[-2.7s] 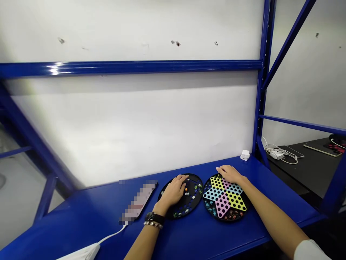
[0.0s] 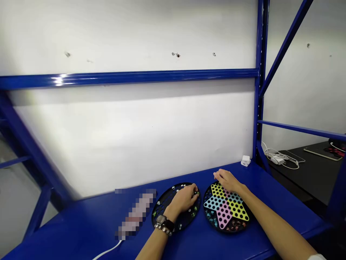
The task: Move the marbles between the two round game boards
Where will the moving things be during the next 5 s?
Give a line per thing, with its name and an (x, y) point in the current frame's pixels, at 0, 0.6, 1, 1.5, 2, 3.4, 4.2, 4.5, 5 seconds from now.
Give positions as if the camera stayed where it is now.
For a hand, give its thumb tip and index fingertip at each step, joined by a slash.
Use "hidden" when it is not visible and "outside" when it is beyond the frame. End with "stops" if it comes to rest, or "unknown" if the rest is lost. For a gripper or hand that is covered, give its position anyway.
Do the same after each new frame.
left hand: (197, 194)/(198, 193) (208, 179)/(208, 178) (192, 195)/(191, 195) (185, 227)/(185, 225) (213, 183)/(214, 181) (183, 186)/(183, 187) (196, 185)/(197, 179) (199, 188)/(201, 183) (194, 186)/(196, 182)

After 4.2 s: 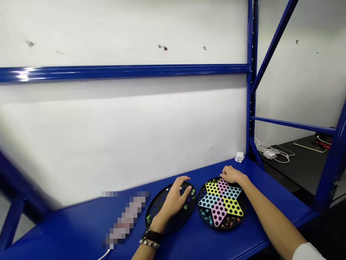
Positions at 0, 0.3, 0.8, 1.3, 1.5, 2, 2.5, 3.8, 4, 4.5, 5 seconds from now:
left hand: (190, 185)/(191, 178) (193, 187)/(195, 182) (188, 186)/(190, 181) (184, 184)/(186, 180) (184, 184)/(186, 180) (189, 197)/(189, 190) (159, 206)/(158, 207) (111, 224)/(107, 241) (112, 243)/(108, 253) (121, 234)/(117, 244) (162, 200)/(162, 201)

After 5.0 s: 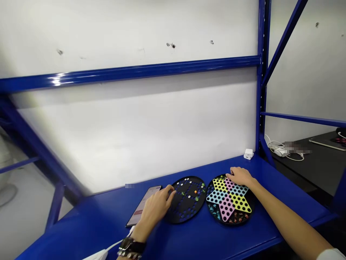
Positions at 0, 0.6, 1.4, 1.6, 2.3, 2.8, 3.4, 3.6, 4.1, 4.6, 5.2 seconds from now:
left hand: (174, 191)/(173, 192) (195, 187)/(193, 191) (202, 183)/(200, 186) (206, 184)/(204, 186) (204, 184)/(202, 189) (202, 178)/(200, 180) (200, 179)/(198, 182) (201, 178)/(199, 183) (201, 180)/(200, 184) (221, 174)/(220, 183) (258, 190)/(254, 194)
right hand: (227, 174)/(233, 177) (227, 173)/(232, 177) (227, 173)/(232, 176) (227, 173)/(231, 176) (226, 174)/(231, 176) (227, 174)/(232, 176) (227, 174)/(231, 176) (226, 174)/(232, 177) (227, 174)/(232, 176) (229, 161)/(234, 172) (230, 163)/(235, 171)

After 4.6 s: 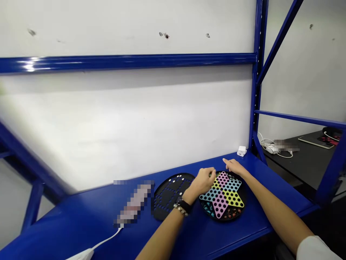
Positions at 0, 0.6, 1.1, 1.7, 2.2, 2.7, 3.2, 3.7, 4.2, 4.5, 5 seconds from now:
round game board lid with black underside and printed top: (175, 196) (175, 196) (175, 196) (175, 196) (175, 196) (175, 196) (175, 196) (175, 196) (174, 199) (171, 188) (214, 192)
left hand: (214, 172)/(213, 180) (249, 187)/(246, 190) (250, 188)/(248, 189) (248, 185)/(246, 186) (234, 191)/(232, 191) (243, 186)/(243, 188) (241, 192)/(242, 184) (186, 189)/(185, 196) (184, 215)/(176, 216) (180, 196)/(174, 203) (196, 162)/(195, 173)
right hand: (223, 158)/(227, 170) (223, 161)/(228, 169) (223, 162)/(228, 169) (223, 161)/(229, 168) (224, 162)/(229, 169) (224, 163)/(229, 169) (222, 166)/(227, 171) (216, 167)/(221, 172) (218, 162)/(219, 167) (228, 153)/(225, 159) (226, 158)/(224, 161)

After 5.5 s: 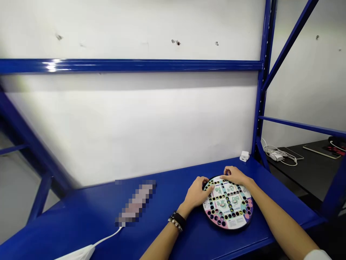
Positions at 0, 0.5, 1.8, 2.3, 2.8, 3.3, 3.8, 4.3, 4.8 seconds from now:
round game board lid with black underside and printed top: (228, 202) (209, 200) (209, 201) (211, 202) (211, 204) (204, 197) (166, 161) (173, 184) (171, 198)
round Chinese checkers board with colorful star: hidden hidden hidden (210, 206) (211, 206) (209, 203) (208, 200) (219, 193) (219, 193)
left hand: (212, 185)/(209, 181) (198, 181)/(196, 174) (200, 185)/(196, 181) (198, 182)/(195, 179) (197, 182)/(195, 182) (187, 167)/(189, 167) (170, 165)/(165, 168) (186, 193)/(190, 189) (196, 188)/(198, 185)
right hand: (220, 177)/(225, 176) (207, 181)/(208, 169) (210, 180)/(211, 176) (211, 175)/(212, 176) (210, 174)/(211, 178) (215, 167)/(215, 176) (220, 180)/(214, 180) (228, 175)/(220, 173) (227, 177)/(218, 175)

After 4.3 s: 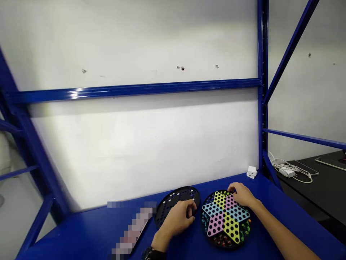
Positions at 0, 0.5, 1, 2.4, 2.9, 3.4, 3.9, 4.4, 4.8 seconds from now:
round game board lid with black underside and printed top: (177, 208) (175, 228) stops
round Chinese checkers board with colorful star: (225, 216) (225, 216) (225, 216) (225, 216) (225, 216) (225, 216) (237, 225) (228, 227) (228, 226)
left hand: (192, 217)/(196, 212) (202, 212)/(204, 207) (210, 215)/(209, 213) (209, 210)/(206, 227) (187, 202)/(183, 215) (199, 205)/(196, 215) (210, 227)/(210, 222) (207, 214)/(208, 215) (211, 214)/(208, 213)
right hand: (237, 195)/(228, 191) (236, 196)/(226, 194) (231, 199)/(222, 199) (231, 199)/(224, 202) (231, 200)/(224, 202) (234, 196)/(230, 201) (231, 194)/(239, 192) (232, 194)/(241, 200) (230, 195)/(240, 201)

